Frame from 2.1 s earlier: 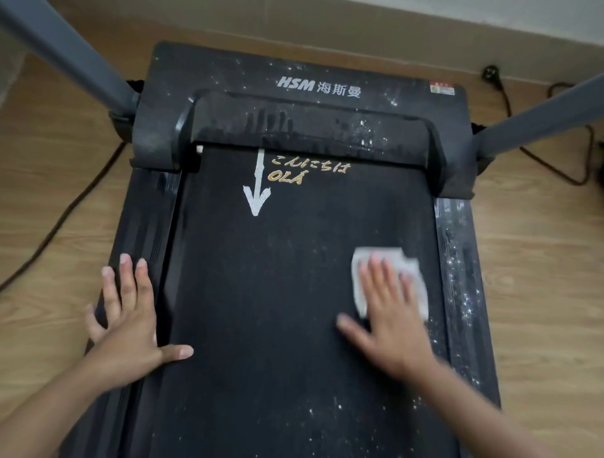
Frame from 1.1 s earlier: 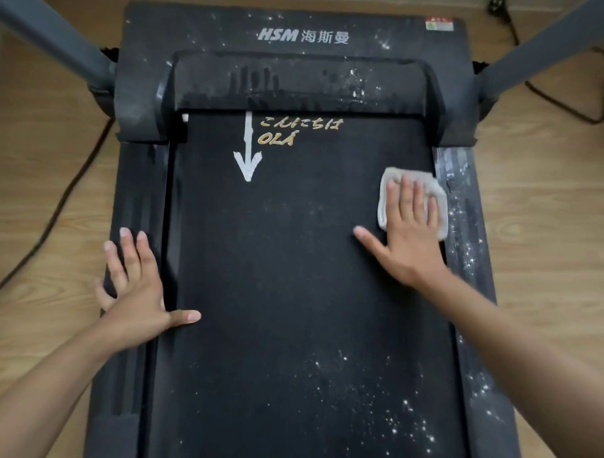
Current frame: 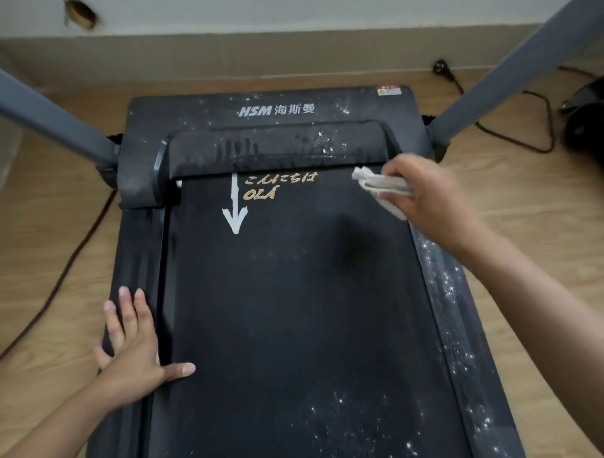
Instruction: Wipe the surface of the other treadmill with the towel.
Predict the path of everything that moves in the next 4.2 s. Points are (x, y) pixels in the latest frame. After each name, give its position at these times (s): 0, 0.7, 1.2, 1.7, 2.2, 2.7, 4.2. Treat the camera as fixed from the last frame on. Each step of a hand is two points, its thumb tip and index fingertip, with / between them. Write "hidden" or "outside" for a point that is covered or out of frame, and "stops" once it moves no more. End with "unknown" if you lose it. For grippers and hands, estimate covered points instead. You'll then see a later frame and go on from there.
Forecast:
small white towel: (384, 189) (373, 186) (231, 195) (377, 183) (196, 229) (379, 206) (202, 263)
left hand: (203, 373)/(135, 293) (202, 375)/(135, 295) (200, 366)/(131, 293) (202, 371)/(132, 295) (202, 370)/(134, 290) (201, 369)/(135, 292) (182, 409)/(136, 296)
right hand: (377, 192)/(386, 183) (333, 208)/(363, 177) (168, 231)/(216, 183) (337, 209)/(367, 172) (168, 296)/(180, 234) (345, 216)/(378, 197) (159, 308)/(179, 256)

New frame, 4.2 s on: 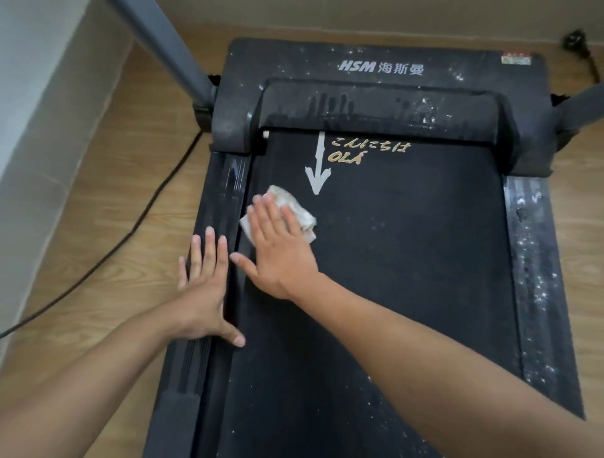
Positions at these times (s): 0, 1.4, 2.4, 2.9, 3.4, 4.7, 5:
small white towel: (279, 216) (485, 294) (458, 312) (351, 299) (423, 314) (490, 383) (340, 331)
left hand: (250, 346)/(219, 235) (213, 353)/(218, 238) (212, 340)/(218, 248) (202, 356)/(212, 249) (240, 375)/(221, 257) (272, 340)/(286, 298) (207, 350)/(235, 310)
right hand: (237, 251)/(258, 206) (433, 297)/(464, 263) (414, 327)/(434, 285) (285, 323)/(334, 273) (370, 339)/(396, 289) (407, 386)/(470, 348) (263, 387)/(314, 314)

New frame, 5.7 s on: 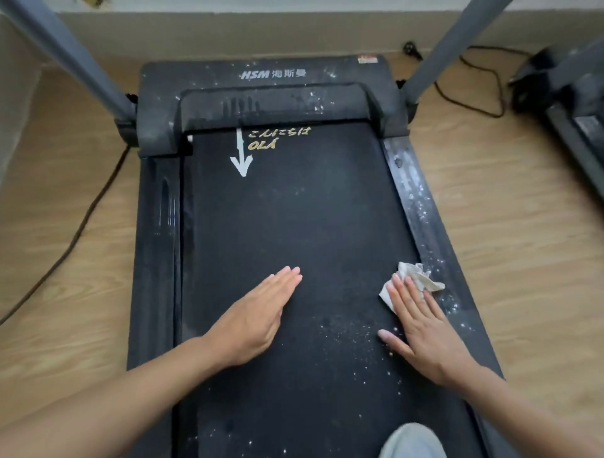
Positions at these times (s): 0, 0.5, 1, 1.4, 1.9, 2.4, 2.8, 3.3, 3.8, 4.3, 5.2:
small white towel: (411, 287) (404, 276) (338, 280) (348, 269) (362, 275) (370, 272) (358, 269) (370, 276) (358, 305) (333, 273) (350, 253)
left hand: (274, 304)/(294, 273) (315, 310)/(331, 277) (347, 260)/(321, 268) (342, 246)/(350, 262) (350, 275)/(324, 266) (333, 252)/(337, 243) (352, 245)/(345, 246) (358, 267)/(342, 271) (358, 252)/(346, 265) (321, 235)/(312, 251) (321, 245)/(328, 240)
right hand: (381, 326)/(391, 282) (391, 297)/(388, 291) (362, 261)/(365, 261) (344, 271)/(353, 266) (382, 248)/(369, 250) (365, 250)/(364, 252) (381, 238)/(370, 237) (399, 228)/(383, 228) (387, 209)/(370, 223) (366, 247)/(336, 255) (375, 245)/(369, 242)

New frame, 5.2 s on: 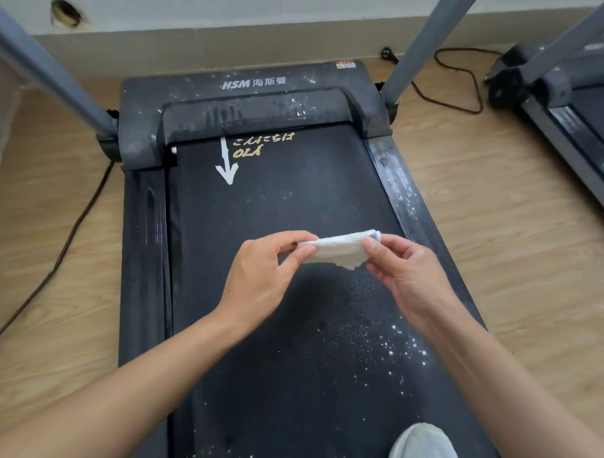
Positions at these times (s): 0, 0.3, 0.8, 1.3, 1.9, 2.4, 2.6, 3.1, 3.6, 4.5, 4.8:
small white towel: (340, 249) (324, 262) (214, 253) (198, 326) (221, 449) (220, 280) outside (261, 281) (292, 348) (350, 317) (390, 412)
left hand: (310, 244)/(318, 238) (305, 252)/(301, 253) (198, 288)/(195, 277) (181, 336)/(158, 262) (154, 374)/(155, 265) (151, 377)/(152, 265) (149, 378)/(148, 265) (163, 381)/(174, 277) (239, 418)/(212, 308) (278, 409)/(213, 307) (277, 408)/(215, 308)
right hand: (366, 240)/(359, 238) (351, 245)/(354, 257) (261, 269)/(256, 267) (287, 356)/(258, 335) outside/(206, 424) (185, 288)/(207, 253) outside (214, 286)/(244, 249) (244, 359)/(266, 307) (305, 322)/(326, 278) (344, 429)/(354, 367)

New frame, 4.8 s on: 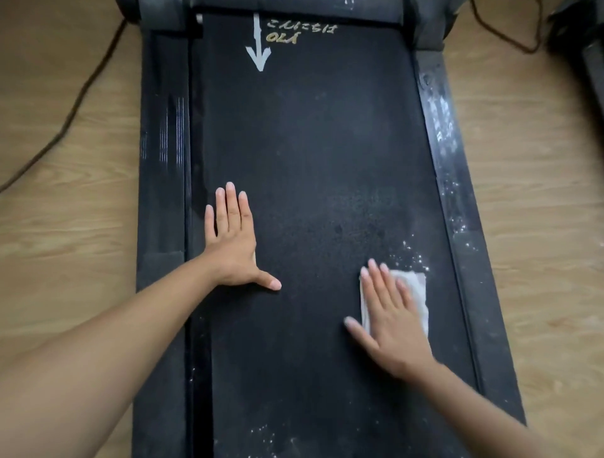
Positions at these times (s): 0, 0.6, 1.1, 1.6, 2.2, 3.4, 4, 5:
small white towel: (394, 304) (428, 342) (427, 312) (416, 177) (439, 360) (404, 164) (280, 144) (228, 187)
left hand: (290, 289)/(238, 192) (291, 289)/(237, 192) (291, 288)/(238, 190) (292, 289)/(241, 193) (290, 291)/(236, 190) (185, 270)/(165, 163) stops
right hand: (346, 318)/(362, 271) (379, 356)/(394, 308) (380, 316)/(407, 273) (373, 175)/(400, 145) (439, 344)/(437, 306) (364, 170)/(379, 140) (233, 142)/(262, 113) (193, 198)/(200, 163)

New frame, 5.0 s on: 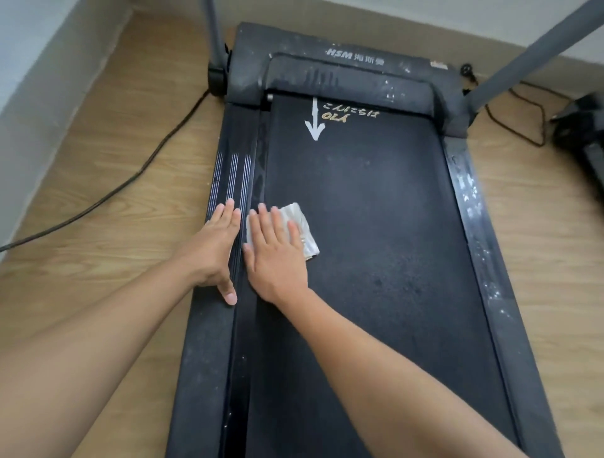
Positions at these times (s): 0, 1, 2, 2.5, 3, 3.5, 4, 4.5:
small white towel: (283, 233) (289, 267) (314, 302) (433, 314) (384, 306) (314, 326) (474, 344) (274, 370)
left hand: (240, 306)/(234, 204) (241, 308)/(233, 205) (239, 308)/(234, 207) (238, 309)/(233, 208) (235, 310)/(233, 209) (238, 307)/(234, 208) (233, 339)/(230, 260) (233, 364)/(233, 262)
right hand: (252, 240)/(261, 210) (261, 286)/(260, 253) (293, 329)/(282, 296) (391, 285)/(427, 282) (359, 320)/(358, 285) (264, 342)/(295, 300) (446, 339)/(454, 309) (225, 410)/(242, 351)

